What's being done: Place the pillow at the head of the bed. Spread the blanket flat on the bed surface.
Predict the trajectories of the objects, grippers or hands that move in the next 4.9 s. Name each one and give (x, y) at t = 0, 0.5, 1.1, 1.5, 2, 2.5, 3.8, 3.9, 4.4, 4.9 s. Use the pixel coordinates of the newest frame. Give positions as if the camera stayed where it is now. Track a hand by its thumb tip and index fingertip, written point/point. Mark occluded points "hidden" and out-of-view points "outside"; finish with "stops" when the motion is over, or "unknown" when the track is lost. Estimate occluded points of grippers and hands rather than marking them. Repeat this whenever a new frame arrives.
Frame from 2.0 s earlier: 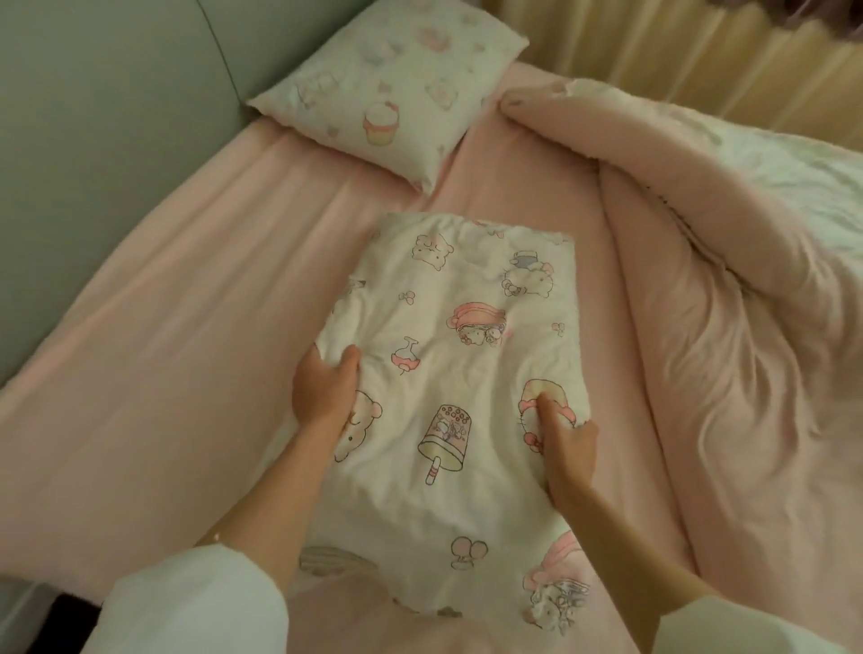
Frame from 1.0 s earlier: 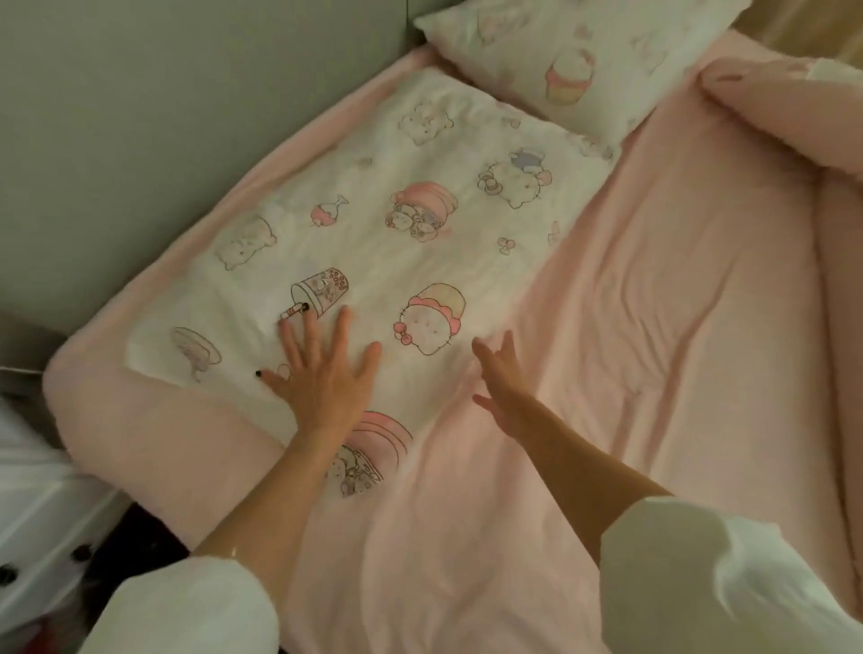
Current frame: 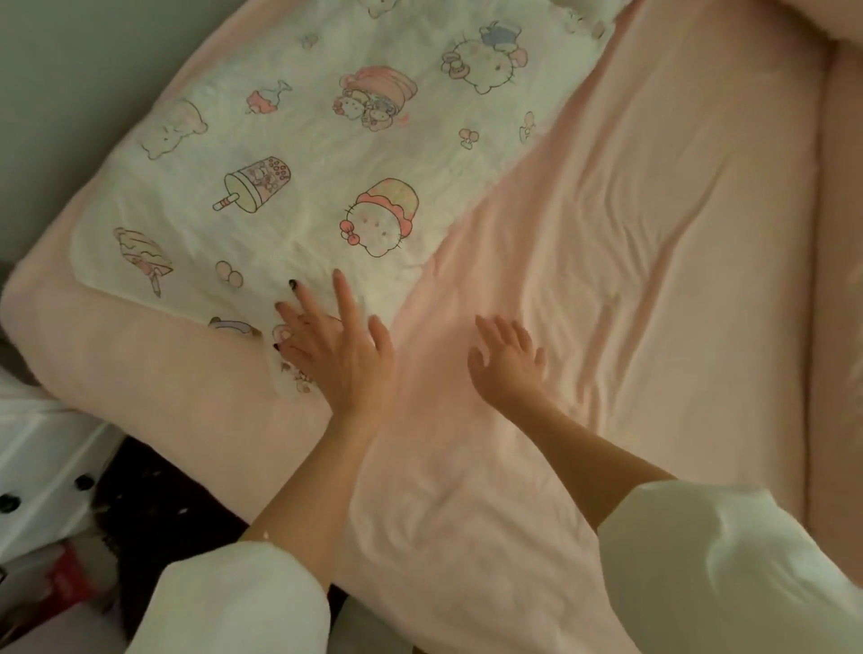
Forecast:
floral blanket with pink underside: (839, 229) (839, 229) (839, 229) (839, 229) (839, 229) outside outside outside outside outside
left hand: (370, 318)/(336, 275) (498, 560)/(484, 485) outside outside outside outside (745, 577)/(751, 463) (662, 570)/(644, 444) (497, 578)/(456, 478) (345, 633)/(356, 624)
right hand: (474, 345)/(481, 311) (542, 621)/(561, 556) outside outside outside outside outside outside outside outside

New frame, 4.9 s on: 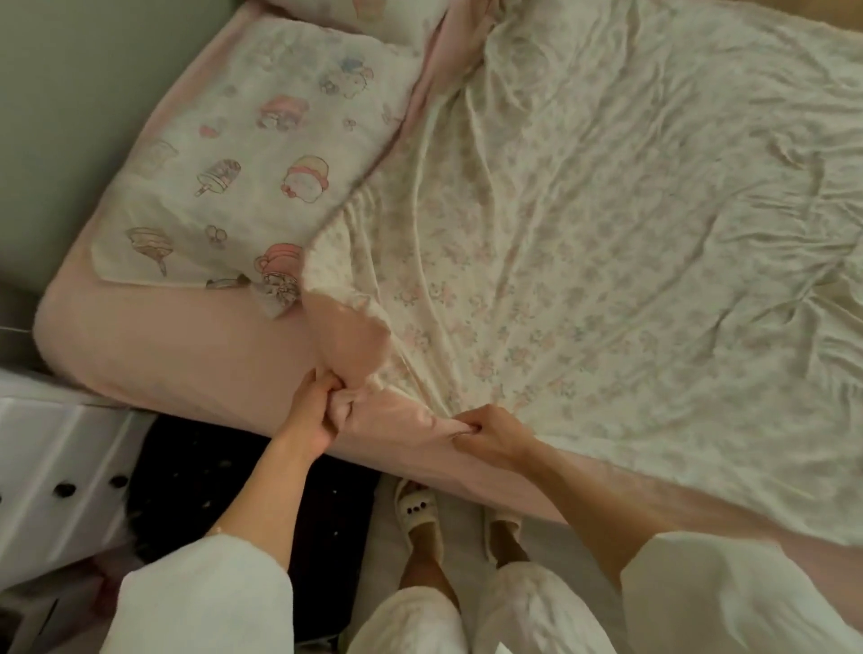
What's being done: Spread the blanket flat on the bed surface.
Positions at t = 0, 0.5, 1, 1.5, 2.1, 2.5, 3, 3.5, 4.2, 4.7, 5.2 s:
floral blanket with pink underside: (620, 229) (565, 281) (582, 309) (734, 322) (841, 387) (818, 398) outside outside (814, 137) stops
left hand: (345, 382)/(349, 373) (388, 397)/(356, 366) (472, 431)/(468, 392) (750, 501)/(754, 452) (768, 534)/(785, 512) (793, 560)/(775, 528) outside outside outside outside outside
right hand: (463, 439)/(451, 450) (500, 451)/(491, 414) (561, 467)/(557, 444) (853, 527)/(848, 536) outside outside outside outside outside outside outside

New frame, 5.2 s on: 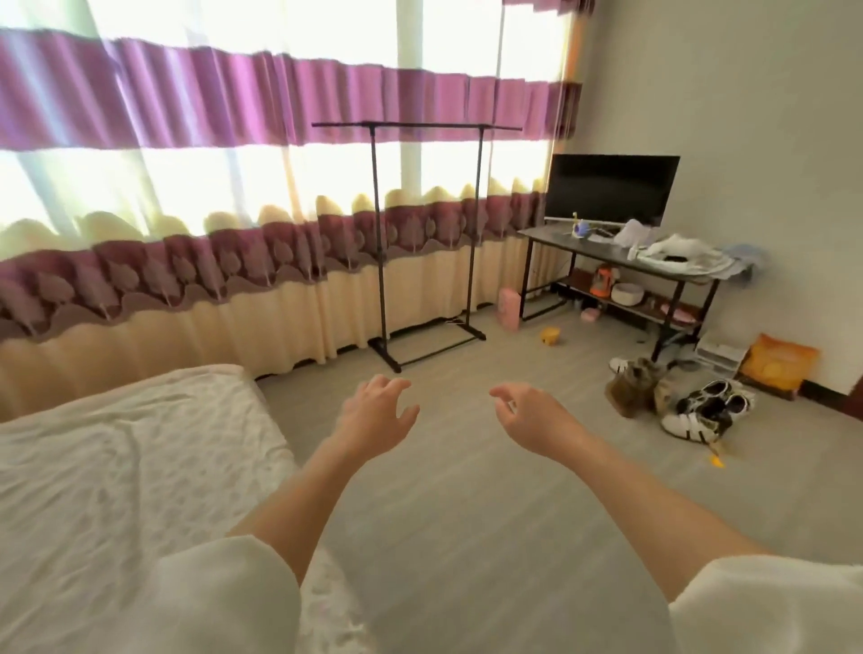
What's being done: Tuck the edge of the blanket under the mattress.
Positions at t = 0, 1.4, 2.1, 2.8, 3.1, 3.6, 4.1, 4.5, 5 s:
left hand: (419, 403)/(409, 374) (335, 216)/(325, 208) (204, 218)/(191, 216) (26, 245)/(6, 246) outside outside outside outside outside
right hand: (497, 399)/(489, 388) (360, 213)/(353, 213) (226, 213)/(217, 216) (44, 236)/(37, 243) outside outside outside outside outside

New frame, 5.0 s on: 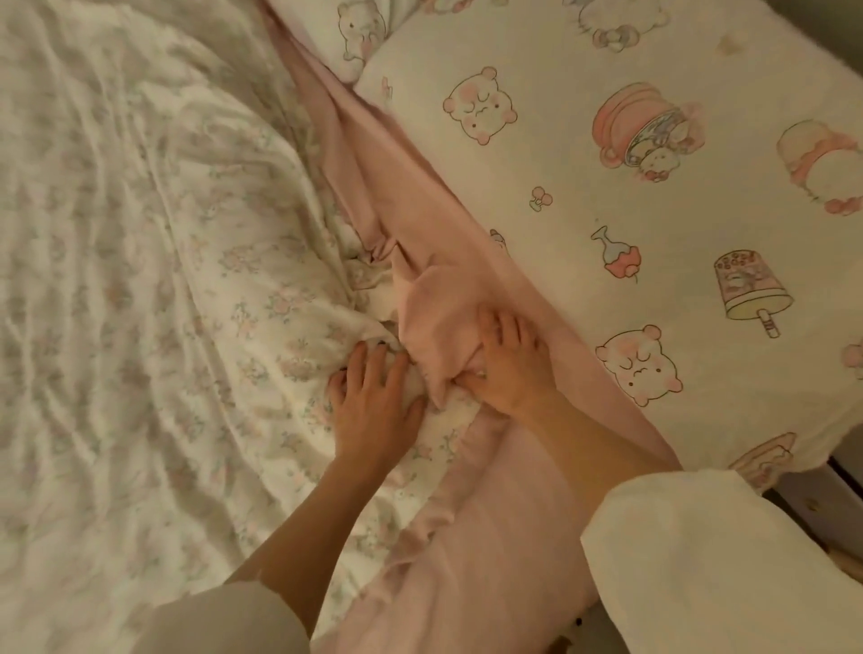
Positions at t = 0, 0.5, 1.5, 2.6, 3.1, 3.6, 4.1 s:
floral blanket with pink underside: (148, 310) (161, 286) (237, 303) (145, 359) (216, 422) (223, 456) (160, 516)
left hand: (418, 408)/(397, 367) (456, 387)/(432, 330) (526, 492)/(505, 387) (470, 512)/(491, 459) (565, 579)/(575, 499) outside/(343, 589) outside/(331, 629)
right hand: (457, 371)/(486, 303) (521, 351)/(511, 353) (581, 384)/(578, 325) (532, 402)/(527, 400) (629, 464)/(638, 461) (528, 598)/(485, 538) (492, 566)/(461, 532)

